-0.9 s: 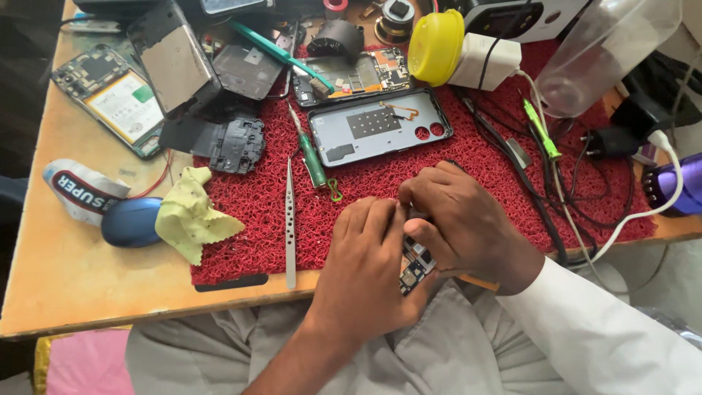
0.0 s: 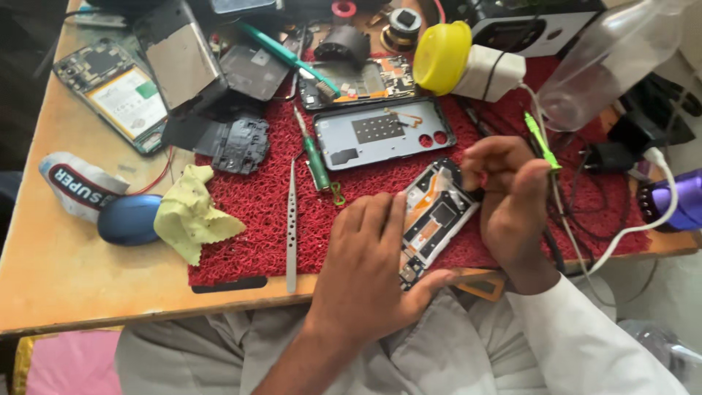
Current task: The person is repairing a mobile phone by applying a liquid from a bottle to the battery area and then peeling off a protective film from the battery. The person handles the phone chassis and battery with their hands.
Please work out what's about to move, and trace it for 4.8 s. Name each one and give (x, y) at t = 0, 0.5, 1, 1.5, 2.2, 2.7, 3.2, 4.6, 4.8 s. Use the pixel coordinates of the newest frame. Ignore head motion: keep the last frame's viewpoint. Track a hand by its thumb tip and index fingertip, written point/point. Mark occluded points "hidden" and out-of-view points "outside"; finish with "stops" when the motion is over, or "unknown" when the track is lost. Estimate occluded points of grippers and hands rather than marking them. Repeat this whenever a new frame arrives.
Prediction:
open phone chassis with exposed circuit board: (422, 228) (417, 234) (414, 230) (409, 228) (409, 229) (408, 231) (415, 225) (410, 215) (412, 222)
left hand: (450, 277)/(397, 197) (446, 263)/(411, 200) (435, 258)/(409, 197) (435, 261)/(405, 195) (444, 258)/(408, 202) (434, 255)/(406, 196) (428, 248)/(409, 196) (443, 224)/(435, 198) (457, 220)/(448, 188)
right hand: (541, 170)/(473, 155) (459, 202)/(419, 180) (437, 222)/(422, 178) (429, 218)/(404, 174) (435, 213)/(399, 178) (421, 212)/(412, 177) (408, 225)/(411, 187) (456, 193)/(449, 181) (482, 192)/(476, 149)

